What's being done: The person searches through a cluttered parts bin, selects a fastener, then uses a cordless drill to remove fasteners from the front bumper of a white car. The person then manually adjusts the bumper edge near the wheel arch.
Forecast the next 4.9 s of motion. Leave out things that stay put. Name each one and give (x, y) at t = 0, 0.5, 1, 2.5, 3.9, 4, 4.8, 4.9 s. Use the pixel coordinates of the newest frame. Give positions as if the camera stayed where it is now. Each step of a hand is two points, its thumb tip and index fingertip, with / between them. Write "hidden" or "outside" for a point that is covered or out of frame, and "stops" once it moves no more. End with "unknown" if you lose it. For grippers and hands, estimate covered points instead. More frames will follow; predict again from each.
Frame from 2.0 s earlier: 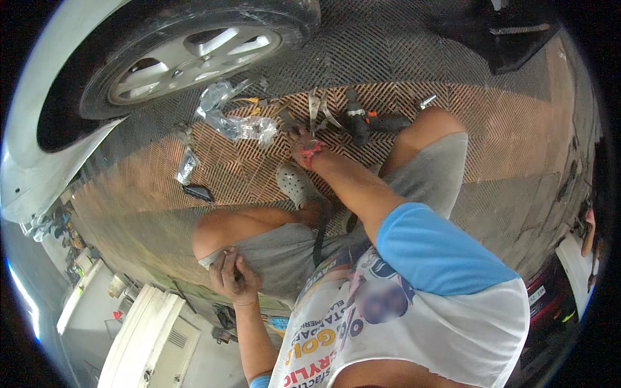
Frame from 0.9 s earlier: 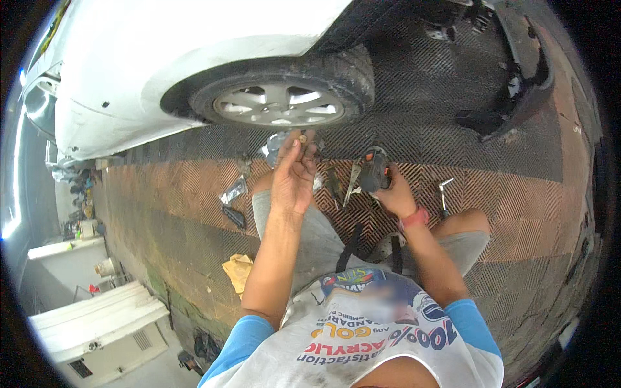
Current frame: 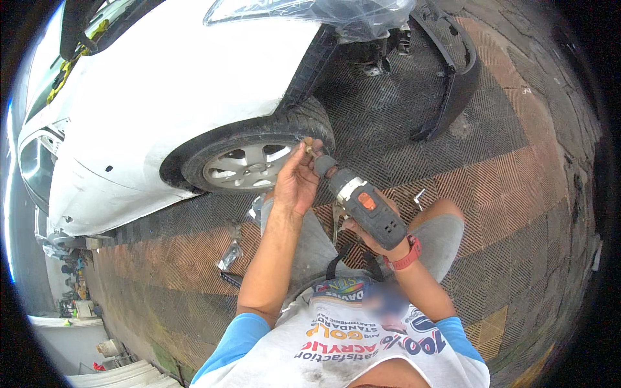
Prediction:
gray and orange cordless drill: (367, 207) (368, 213) (367, 141) (369, 121) (366, 104) stops
small brass screw: (310, 146) (334, 136) (334, 67) (337, 49) (337, 40) stops
left hand: (298, 147)/(309, 141) (323, 131)/(337, 126) (326, 69)/(344, 61) (327, 50)/(350, 47) (314, 55)/(348, 50) (315, 55)/(347, 50) stops
right hand: (343, 225)/(352, 198) (349, 219)/(367, 185) (345, 155)/(362, 126) (346, 130)/(368, 99) (351, 119)/(367, 83) (350, 118)/(367, 84) (350, 116)/(364, 91) (348, 113)/(369, 93)

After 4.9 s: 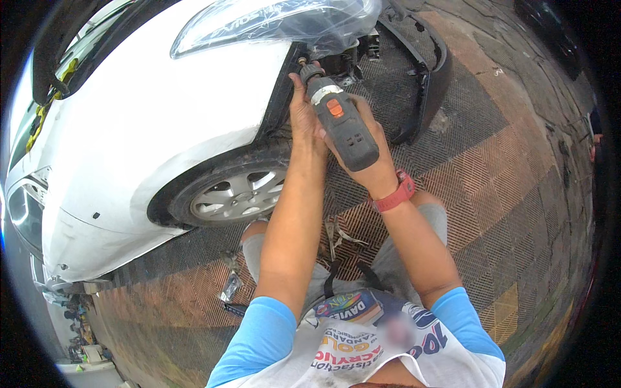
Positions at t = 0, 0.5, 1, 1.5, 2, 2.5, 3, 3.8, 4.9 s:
gray and orange cordless drill: (341, 120) (343, 118) (337, 118) (335, 121) (340, 119) (351, 116) (353, 110) (342, 115) (340, 113)
right hand: (323, 133)/(341, 109) (317, 136)/(353, 114) (312, 133)/(339, 92) (312, 135)/(332, 80) (319, 131)/(327, 96) (308, 143)/(347, 111) (322, 132)/(347, 85) (312, 132)/(334, 88) (309, 127)/(333, 83)

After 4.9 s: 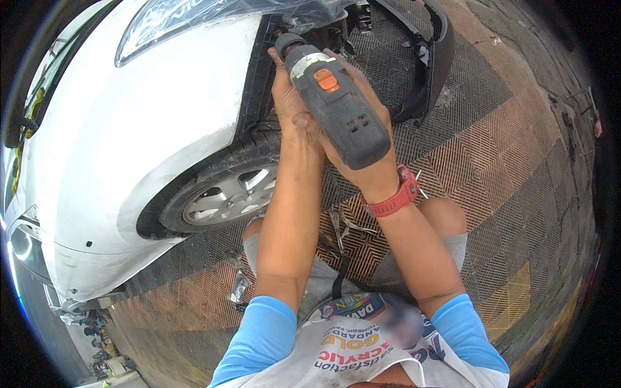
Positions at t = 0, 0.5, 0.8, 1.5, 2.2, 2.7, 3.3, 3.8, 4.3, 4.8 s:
gray and orange cordless drill: (336, 101) (337, 98) (337, 99) (393, 131) (436, 137) (422, 132) (415, 126) (399, 132) (386, 129) (359, 94)
left hand: (268, 64)/(299, 45) (269, 62)/(301, 45) (269, 59)/(303, 45) (261, 56)/(284, 46) (257, 48)/(261, 37) (254, 48)/(254, 41) (247, 81)/(253, 62) (255, 83)/(255, 71) (260, 63)/(285, 41) (269, 59)/(311, 48)
right hand: (298, 123)/(323, 62) (299, 122)/(320, 67) (302, 123)/(322, 66) (355, 150)/(386, 70) (407, 152)/(437, 99) (404, 150)/(415, 102) (394, 139)/(414, 93) (378, 150)/(393, 100) (352, 153)/(366, 94) (325, 129)/(336, 74)

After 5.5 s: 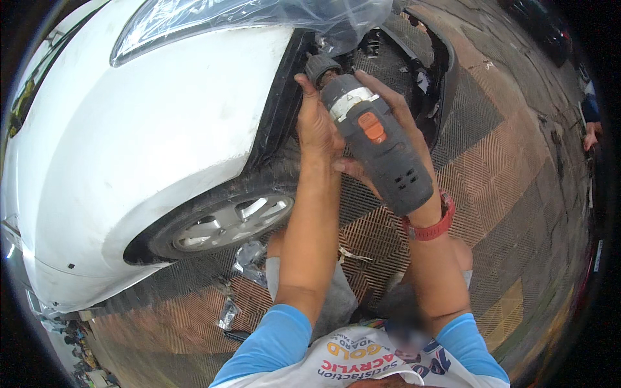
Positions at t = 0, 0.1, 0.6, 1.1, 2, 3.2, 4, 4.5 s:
gray and orange cordless drill: (374, 138) (375, 139) (385, 131) (379, 134) (392, 115) (389, 216) (380, 211) (392, 177)
left hand: (285, 80)/(329, 67) (283, 82)/(328, 63) (287, 84)/(330, 64) (286, 85)/(322, 63) (281, 79)/(324, 63) (250, 156)/(238, 145) stops
right hand: (338, 163)/(367, 78) (342, 156)/(370, 77) (352, 149)/(370, 81) (348, 150)/(363, 80) (356, 151)/(371, 86) (385, 232)/(385, 192) (373, 229)/(378, 187) (370, 199)/(384, 148)

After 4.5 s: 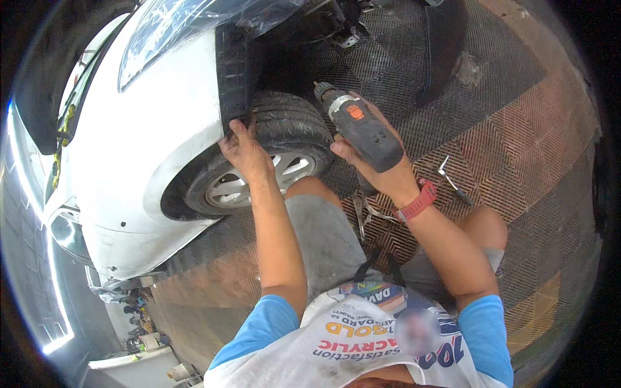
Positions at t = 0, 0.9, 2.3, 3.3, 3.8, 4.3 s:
gray and orange cordless drill: (361, 128) hidden (398, 181) (306, 91) (276, 81) (283, 83)
left hand: (233, 122)/(232, 118) (233, 129)/(237, 127) (243, 123)/(244, 128) (252, 114)/(248, 113) stops
right hand: (334, 151)/(352, 100) outside/(272, 8) (407, 193)/(399, 171) (289, 116)/(297, 93) (277, 103)/(283, 69) (283, 101)/(284, 75)

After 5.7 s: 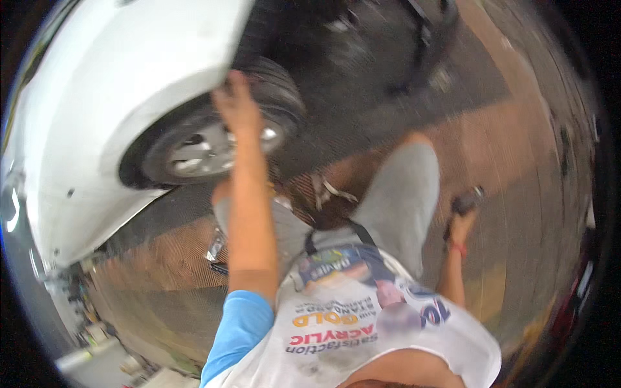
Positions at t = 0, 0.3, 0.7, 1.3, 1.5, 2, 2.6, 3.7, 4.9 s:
gray and orange cordless drill: (467, 201) (436, 210) hidden hidden hidden hidden (414, 229) hidden hidden
ratchet wrench with socket: (404, 143) (404, 143) (404, 143) (392, 157) (367, 155) (262, 4) outside (227, 4) outside
left hand: (227, 75)/(211, 84) (209, 85)/(203, 76) (212, 83)/(208, 80) (226, 80)/(223, 90) (235, 78)/(232, 99) (235, 79)/(231, 86) (240, 79)/(233, 78) (235, 77)/(232, 75) (233, 76)/(231, 78)
right hand: (456, 202)/(465, 195) (431, 220)/(449, 212) (442, 128)/(446, 122) (395, 170)/(396, 155) (368, 147)/(373, 140) (285, 23)/(296, 12) (290, 16)/outside (288, 27)/outside (277, 11)/outside

